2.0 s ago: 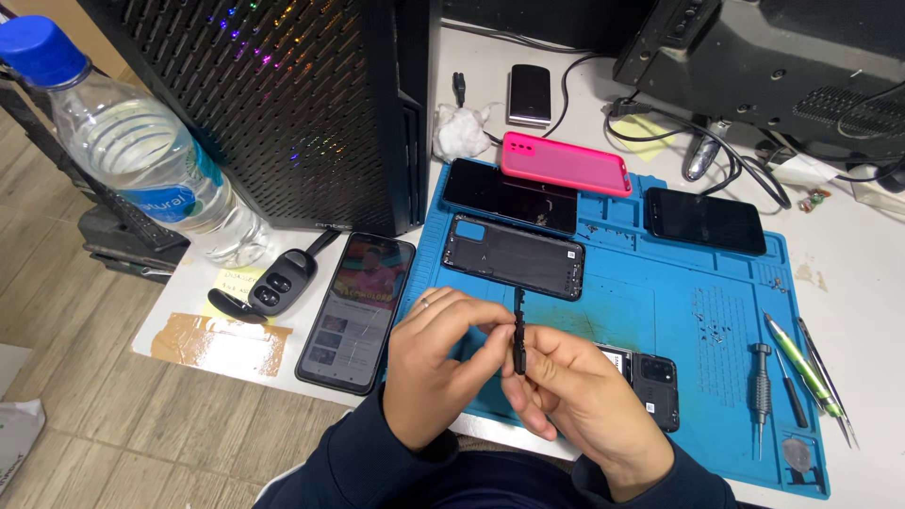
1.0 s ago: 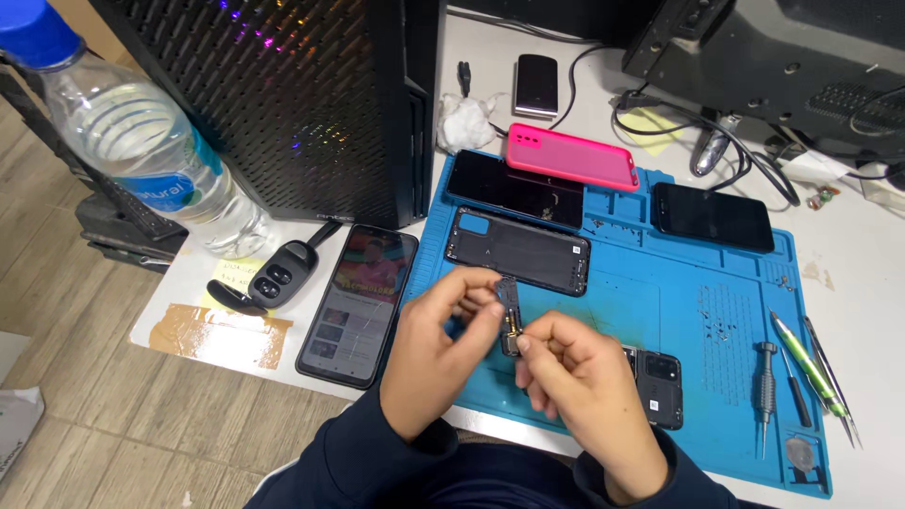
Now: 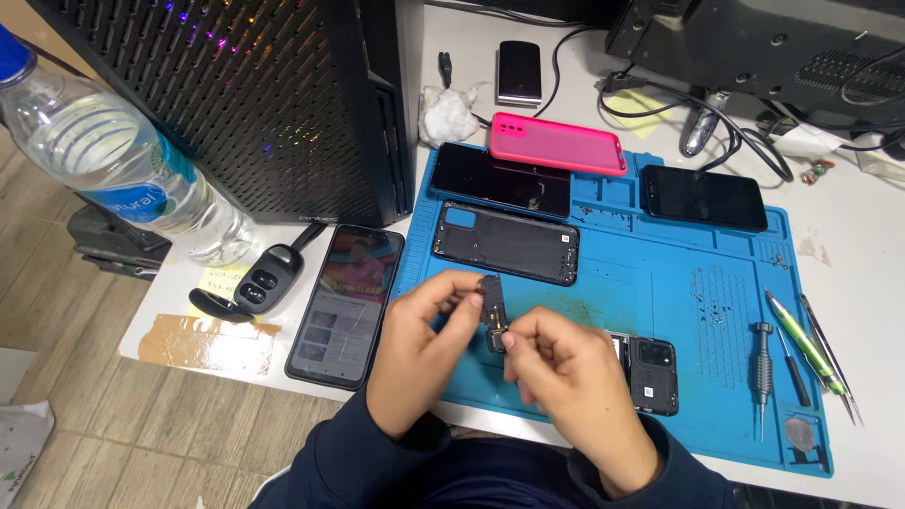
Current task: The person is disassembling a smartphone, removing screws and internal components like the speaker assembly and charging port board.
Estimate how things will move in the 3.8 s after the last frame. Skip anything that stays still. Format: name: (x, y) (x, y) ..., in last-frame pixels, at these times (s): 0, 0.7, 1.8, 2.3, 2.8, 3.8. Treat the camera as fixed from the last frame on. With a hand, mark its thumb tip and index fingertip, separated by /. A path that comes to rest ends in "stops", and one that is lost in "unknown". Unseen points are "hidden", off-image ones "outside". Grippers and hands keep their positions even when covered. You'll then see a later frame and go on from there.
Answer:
black speaker assembly: (495, 312) (499, 317) (503, 314) (503, 321) (535, 317) (513, 297)
left hand: (478, 300)/(488, 291) (487, 313)/(492, 302) (486, 309)/(488, 312) (493, 316)/(492, 315) (480, 311)/(482, 315) (498, 326)/(498, 283)
right hand: (507, 339)/(511, 363) (508, 335)/(511, 365) (515, 329)/(513, 347) (509, 336)/(506, 368) (532, 330)/(529, 354) (529, 325)/(525, 340)

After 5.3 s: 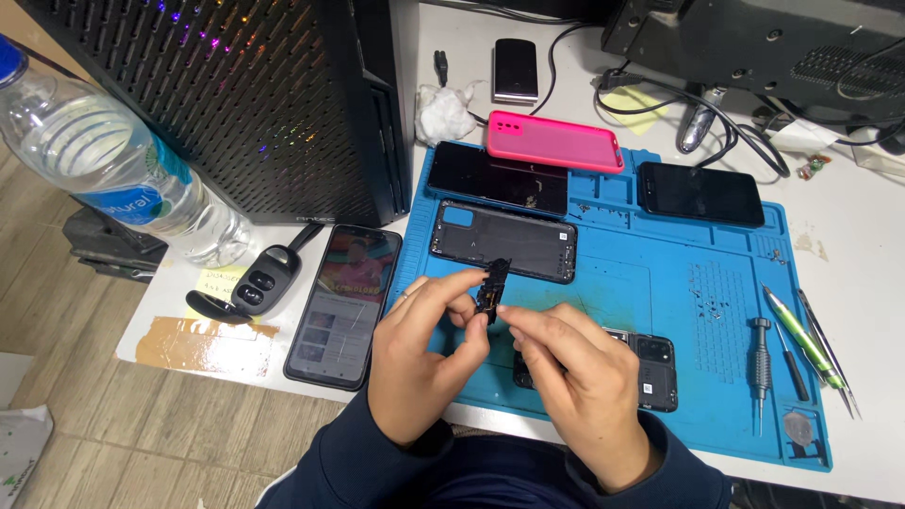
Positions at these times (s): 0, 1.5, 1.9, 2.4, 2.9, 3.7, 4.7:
black speaker assembly: (492, 290) (517, 314) (521, 326) (526, 333) (488, 290) (475, 274) (555, 402)
left hand: (477, 313)/(481, 279) (496, 325)/(514, 290) (500, 333)/(526, 307) (499, 334)/(526, 309) (475, 311)/(492, 284) (441, 295)/(447, 265) (538, 378)/(550, 370)
right hand: (518, 332)/(502, 310) (519, 335)/(525, 331) (509, 351)/(522, 350) (513, 355)/(516, 341) (502, 340)/(509, 344) (496, 315)/(516, 326) (666, 376)/(670, 369)

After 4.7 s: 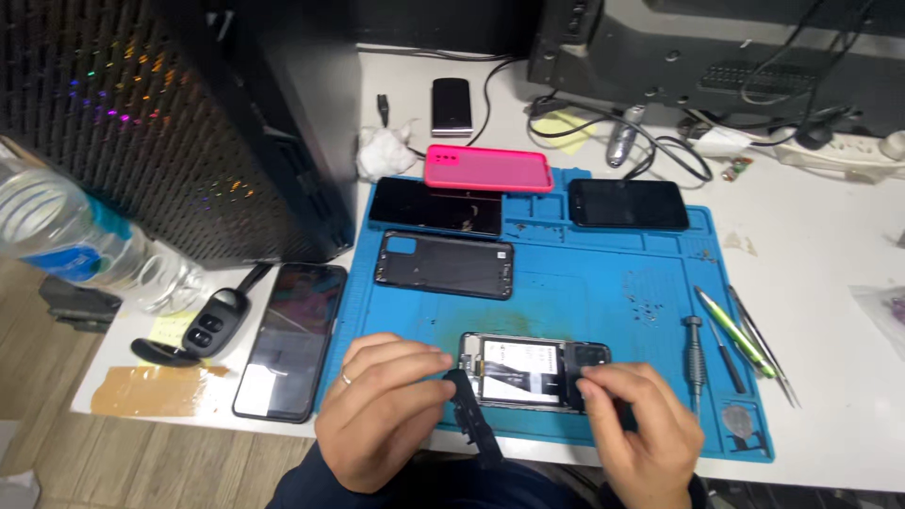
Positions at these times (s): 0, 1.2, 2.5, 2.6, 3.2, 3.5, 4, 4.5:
black speaker assembly: (472, 416) (478, 311) stops
gray precision screwdriver: (694, 362) (694, 362) (728, 326) (745, 330) (682, 309) (672, 322) (657, 328) (656, 330)
left hand: (444, 394)/(456, 385) (465, 335)/(471, 319) (523, 416)/(524, 362) (523, 415)/(524, 363) (590, 427)/(591, 375) (588, 410)/(587, 372) (582, 406)/(587, 381) (583, 400)/(585, 379)
right hand: (587, 381)/(590, 375) (607, 379)/(605, 375) (702, 352)/(717, 345) (721, 344)/(741, 326) (666, 323)/(719, 271) (657, 332)/(703, 285) (657, 340)/(693, 296) (656, 341)/(697, 301)

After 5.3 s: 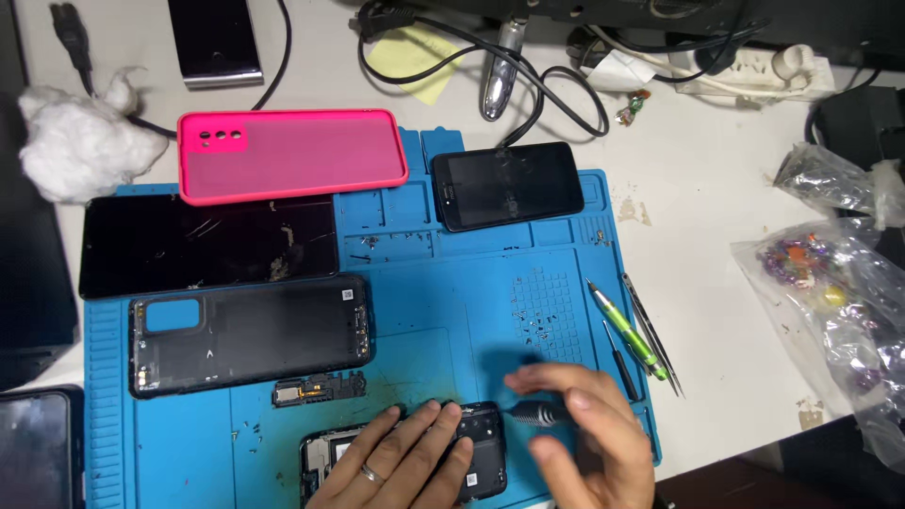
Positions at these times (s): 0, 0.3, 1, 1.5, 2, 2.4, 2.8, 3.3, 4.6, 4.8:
gray precision screwdriver: (542, 413) (539, 422) (540, 409) (543, 414) (542, 411) (544, 409) (544, 404) (540, 403) (550, 347) (558, 341)
left hand: (467, 483)/(469, 440) (470, 504)/(469, 443) (474, 507)/(471, 442) (472, 503)/(472, 440) (476, 504)/(471, 441) (478, 505)/(471, 439) outside/(471, 439) outside/(472, 439) stops
right hand: (548, 429)/(574, 392) (544, 440)/(558, 404) (550, 422)/(565, 368) (529, 447)/(560, 377) (538, 441)/(567, 371) (558, 416)/(572, 361) (520, 433)/(567, 364) (528, 427)/(566, 363) (532, 368)/(574, 279) (542, 363)/(593, 283)

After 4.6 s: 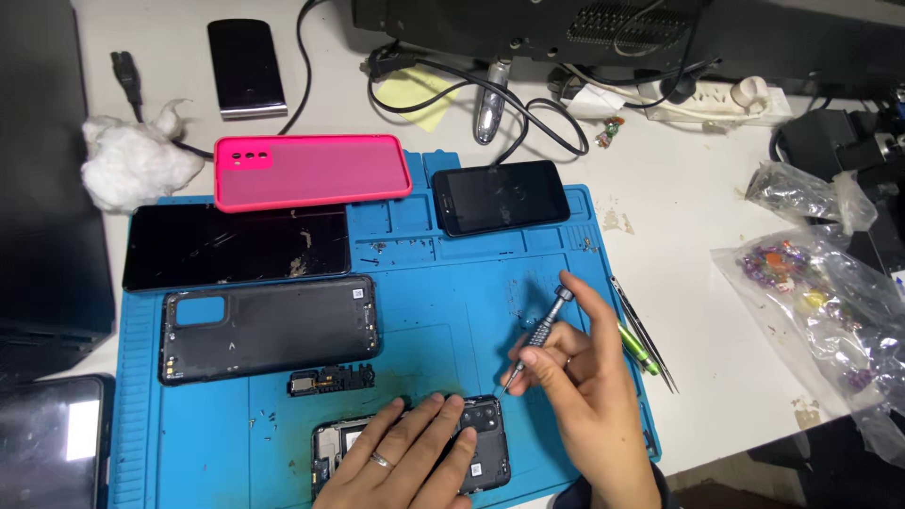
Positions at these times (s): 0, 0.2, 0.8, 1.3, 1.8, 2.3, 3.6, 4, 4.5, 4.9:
gray precision screwdriver: (540, 334) (547, 327) (554, 329) (529, 350) (542, 340) (541, 325) (536, 337) (532, 340) (555, 337) (579, 347)
left hand: (479, 494)/(472, 429) (480, 494)/(474, 427) (482, 494)/(474, 428) (470, 479)/(473, 432) (474, 494)/(469, 431) (480, 501)/(473, 433) (477, 503)/(469, 433) (479, 494)/(472, 434) (484, 501)/(471, 431) outside/(469, 436)
right hand: (524, 352)/(559, 272) (533, 347)/(576, 274) (532, 346)/(592, 296) (513, 373)/(559, 304) (522, 362)/(578, 304) (521, 340)/(577, 292) (519, 358)/(566, 283) (522, 359)/(562, 289) (525, 344)/(587, 285) (564, 358)/(659, 289)

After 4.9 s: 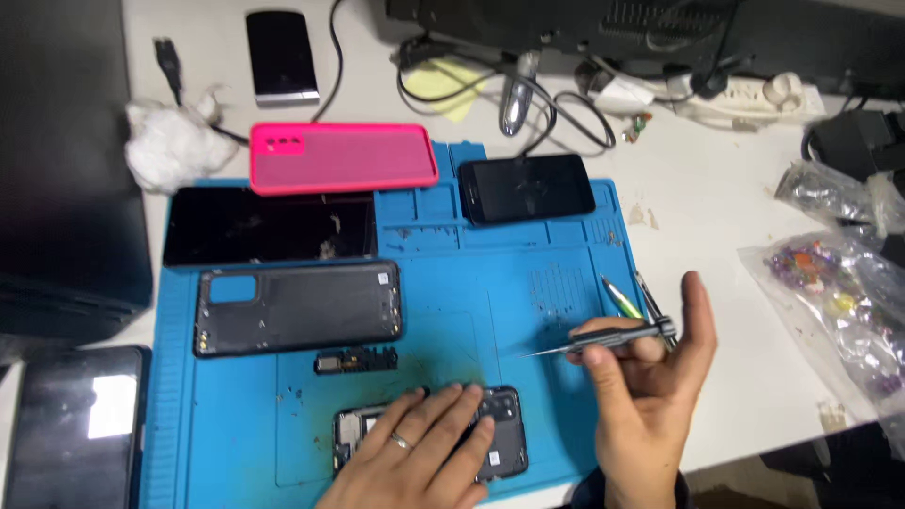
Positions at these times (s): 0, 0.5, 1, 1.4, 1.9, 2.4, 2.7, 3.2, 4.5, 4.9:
gray precision screwdriver: (604, 336) (615, 398) (585, 435) (575, 453) (569, 464) (567, 469) (569, 467) (571, 460) (577, 447) (580, 440)
left hand: (485, 495)/(490, 421) (484, 490)/(491, 406) (480, 490)/(496, 419) (479, 491)/(493, 423) (475, 491)/(486, 433) (479, 497)/(485, 436) stops
right hand: (589, 347)/(688, 281) (611, 406)/(688, 341) (576, 447)/(624, 390) (581, 466)/(629, 416) (577, 479)/(610, 442) (579, 495)/(602, 441) (577, 502)/(613, 438) (582, 481)/(617, 431) (562, 459)/(619, 418) (565, 450)/(627, 406)

